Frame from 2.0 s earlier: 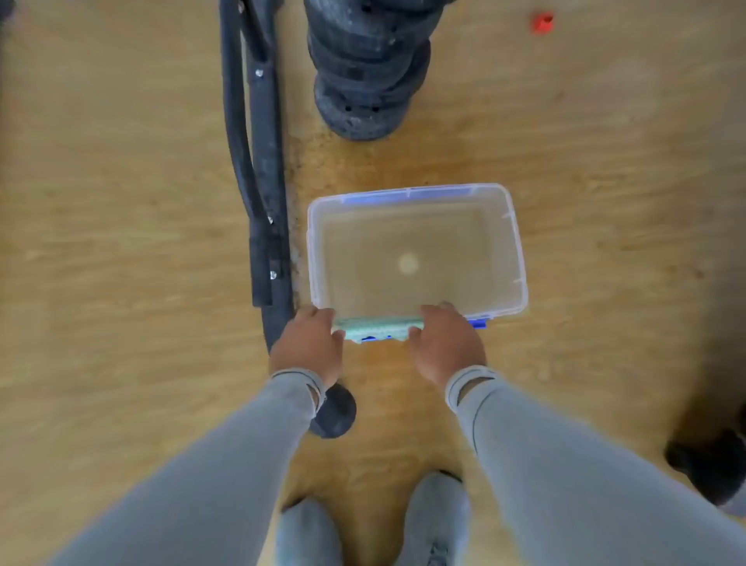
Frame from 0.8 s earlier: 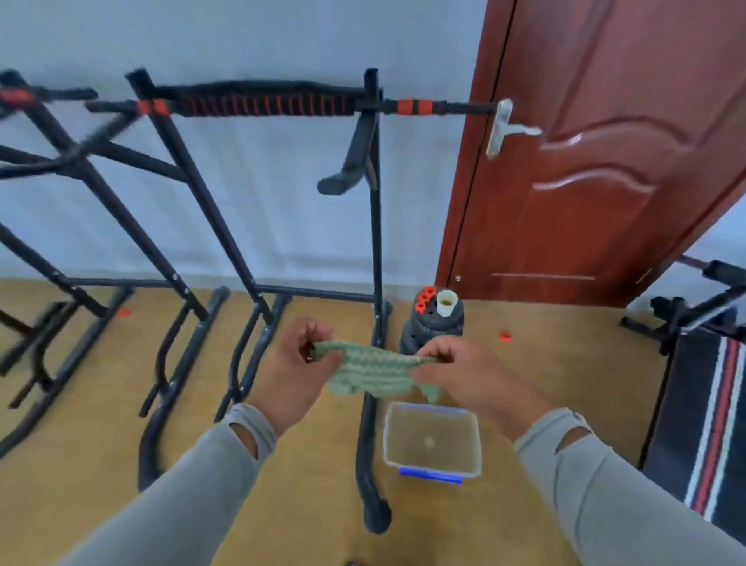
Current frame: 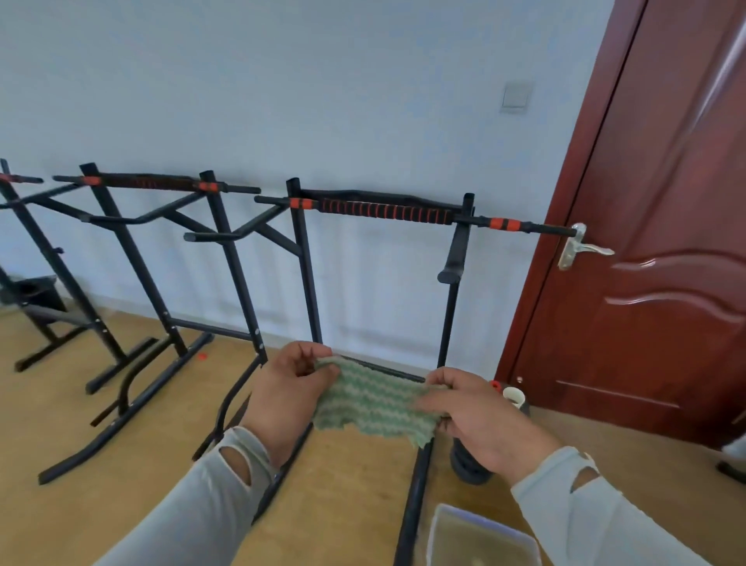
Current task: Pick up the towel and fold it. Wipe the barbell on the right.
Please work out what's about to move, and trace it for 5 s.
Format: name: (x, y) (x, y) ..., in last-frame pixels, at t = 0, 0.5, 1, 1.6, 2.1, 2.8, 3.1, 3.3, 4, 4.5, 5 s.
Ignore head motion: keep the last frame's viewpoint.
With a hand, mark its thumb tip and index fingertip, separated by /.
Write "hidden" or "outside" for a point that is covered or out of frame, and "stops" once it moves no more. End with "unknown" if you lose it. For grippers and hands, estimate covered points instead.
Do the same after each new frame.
green striped towel: (375, 400) (291, 355) (285, 305) (329, 235) (353, 207) (395, 183) (459, 189) (528, 192) (524, 217) (562, 225) (568, 226)
left hand: (334, 369)/(333, 358) (259, 311)/(257, 308) (273, 267)/(270, 266) (317, 219)/(327, 199) (358, 198)/(348, 201) (384, 169)/(390, 174) (428, 183)/(428, 179) (465, 192)/(470, 187) (492, 217)/(501, 218) stops
right hand: (411, 406)/(421, 396) (323, 346)/(321, 347) (297, 294)/(311, 317) (343, 221)/(331, 223) (366, 199)/(376, 192) (398, 180)/(397, 177) (466, 180)/(465, 178) (537, 185)/(533, 182) (516, 212)/(524, 215) (568, 222)/(562, 229) (573, 227)/(570, 231)

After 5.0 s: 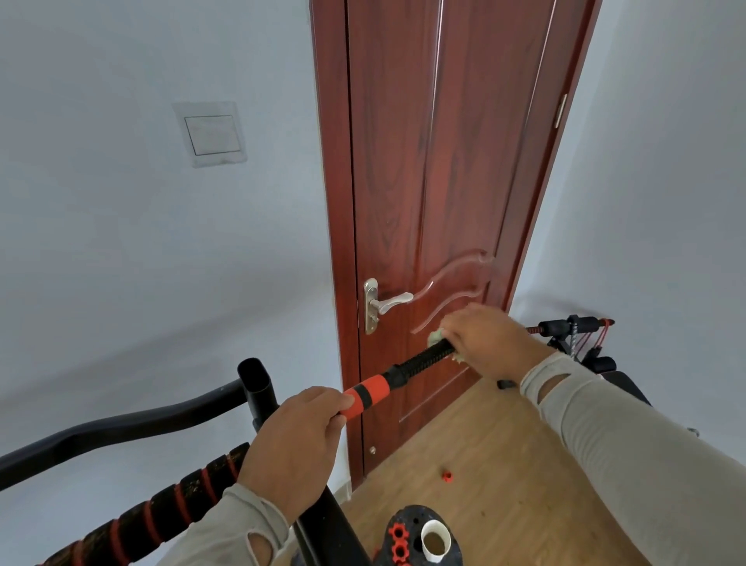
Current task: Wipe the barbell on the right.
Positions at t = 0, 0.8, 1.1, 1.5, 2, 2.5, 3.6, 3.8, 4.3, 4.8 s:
green striped towel: (444, 343) (429, 344) (377, 368) (442, 326) (431, 358) (407, 368) (396, 368) (421, 348) (447, 358) (405, 377)
right hand: (449, 339)/(459, 354) (433, 332)/(439, 346) (380, 366)/(387, 380) (447, 310)/(450, 337) (434, 361)/(423, 359) (417, 370)/(398, 361) (397, 358)/(396, 377) (419, 345)/(433, 358) (435, 334)/(452, 351) (419, 388)/(397, 358)

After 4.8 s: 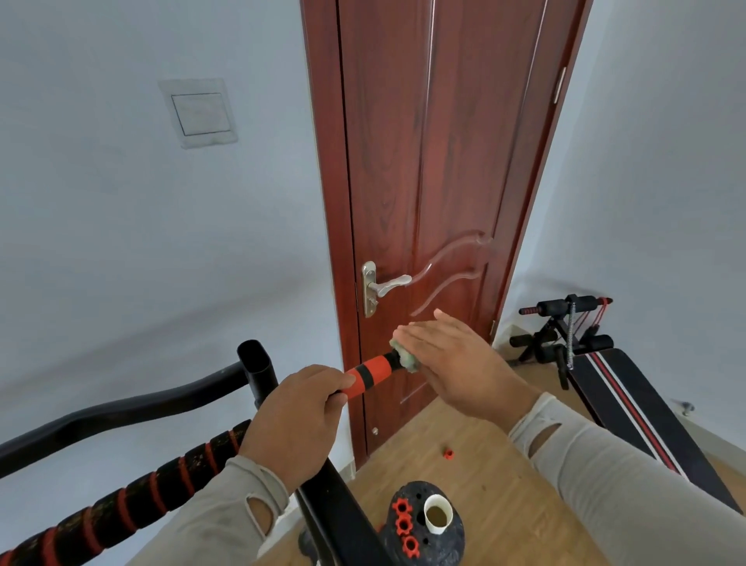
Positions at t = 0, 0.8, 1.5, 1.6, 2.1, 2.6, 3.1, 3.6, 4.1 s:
green striped towel: (404, 355) (473, 306) (388, 346) (446, 339) (404, 361) (435, 316) (246, 405) (140, 470) (149, 461)
left hand: (342, 385)/(352, 369) (345, 386)/(354, 377) (344, 386)/(355, 374) (345, 387)/(356, 373) (343, 388)/(353, 375) (338, 398)/(347, 360) outside outside outside
right hand: (419, 366)/(396, 336) (484, 302)/(478, 316) (398, 333)/(407, 347) (427, 321)/(440, 337) (422, 372)/(400, 346) (445, 292)/(422, 295) (237, 372)/(216, 409) (131, 485)/(152, 470) (157, 450)/(161, 455)

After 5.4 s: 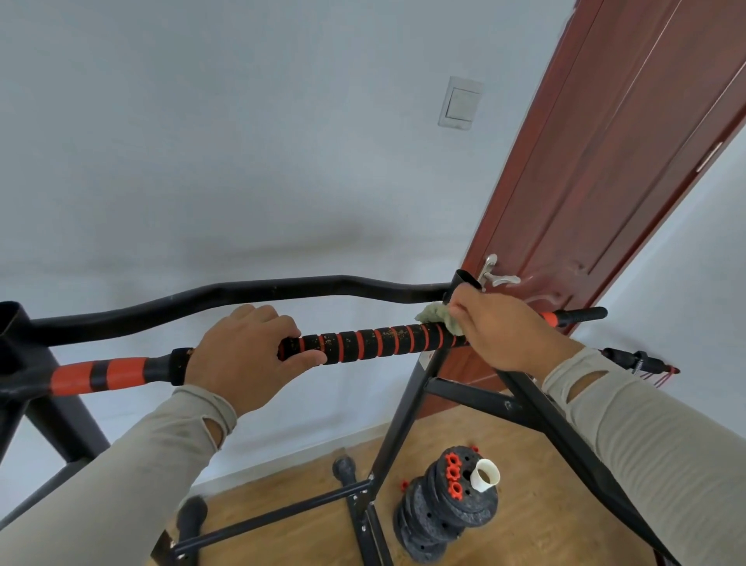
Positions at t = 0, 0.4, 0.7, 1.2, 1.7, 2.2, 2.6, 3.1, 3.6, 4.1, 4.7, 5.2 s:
green striped towel: (441, 316) (422, 327) (423, 321) (350, 334) (455, 311) (442, 313) (354, 327) (347, 328) (340, 329) (174, 340) (329, 325) (227, 340)
left hand: (325, 348)/(298, 338) (325, 351)/(299, 339) (324, 358)/(300, 342) (320, 357)/(297, 343) (321, 355)/(298, 342) (322, 356)/(297, 342) (317, 356)/(294, 343) (321, 359)/(293, 342) (193, 383)/(170, 371) (182, 378)/(151, 379) (193, 382)/(161, 371) (193, 384)/(154, 375)
right hand: (452, 310)/(456, 314) (416, 330)/(416, 315) (429, 327)/(427, 334) (373, 353)/(351, 323) (467, 330)/(456, 330) (448, 312)/(446, 338) (367, 346)/(359, 349) (355, 347)/(352, 345) (343, 331)/(339, 332) (191, 358)/(191, 365) (342, 344)/(330, 334) (261, 353)/(233, 347)

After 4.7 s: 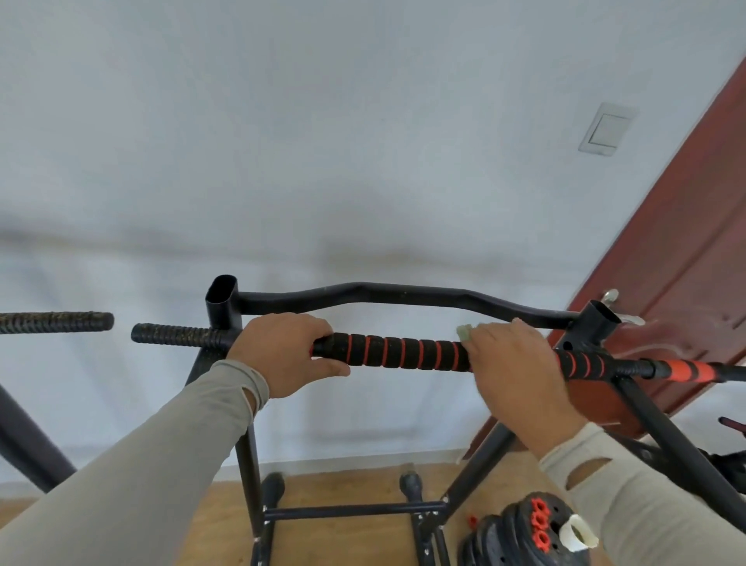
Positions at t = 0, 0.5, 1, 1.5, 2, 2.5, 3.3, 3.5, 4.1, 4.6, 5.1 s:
green striped towel: (465, 334) (379, 331) (324, 323) (499, 338) (499, 342) (497, 341) (414, 333) (516, 341) (462, 334) (465, 332) (370, 341)
left hand: (351, 362)/(323, 348) (350, 364)/(319, 350) (331, 352)/(313, 350) (352, 363)/(322, 349) (376, 311)/(354, 339) (340, 309)/(308, 341) (320, 323)/(316, 323) (321, 321)/(312, 328) (322, 315)/(307, 332) (321, 318)/(308, 330) (312, 321)/(306, 330)
right hand: (477, 354)/(464, 343) (407, 348)/(383, 339) (330, 348)/(327, 347) (518, 360)/(508, 361) (510, 363)/(493, 338) (502, 346)/(494, 346) (441, 352)/(411, 345) (543, 358)/(528, 358) (473, 351)/(460, 347) (463, 346)/(460, 336) (403, 360)/(380, 337)

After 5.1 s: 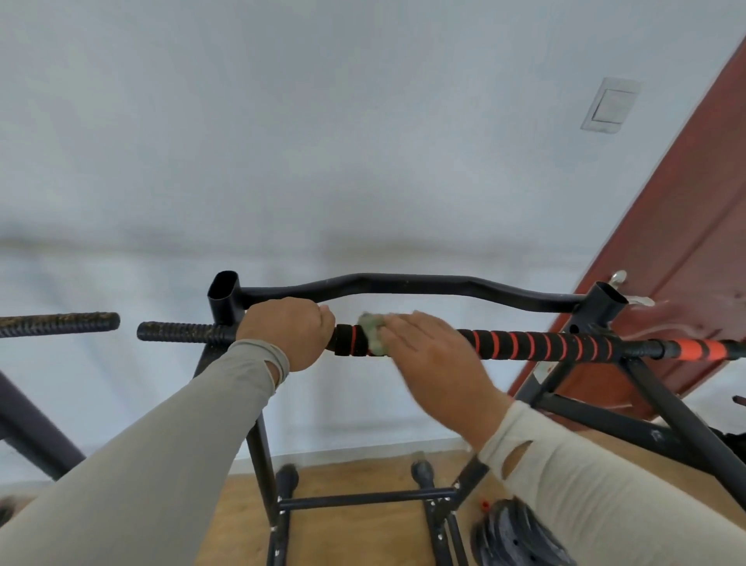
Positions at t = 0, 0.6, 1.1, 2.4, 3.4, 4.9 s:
green striped towel: (373, 331) (541, 327) (354, 325) (457, 328) (538, 323) (440, 328)
left hand: (315, 314)/(309, 323) (328, 310)/(307, 335) (325, 300)/(306, 326) (330, 298)/(310, 326) (330, 295)/(314, 321) (331, 291)/(313, 321)
right hand: (406, 349)/(383, 327) (562, 353)/(543, 348) (369, 342)/(360, 323) (505, 361)/(491, 353) (548, 326)/(533, 340) (452, 320)/(447, 339)

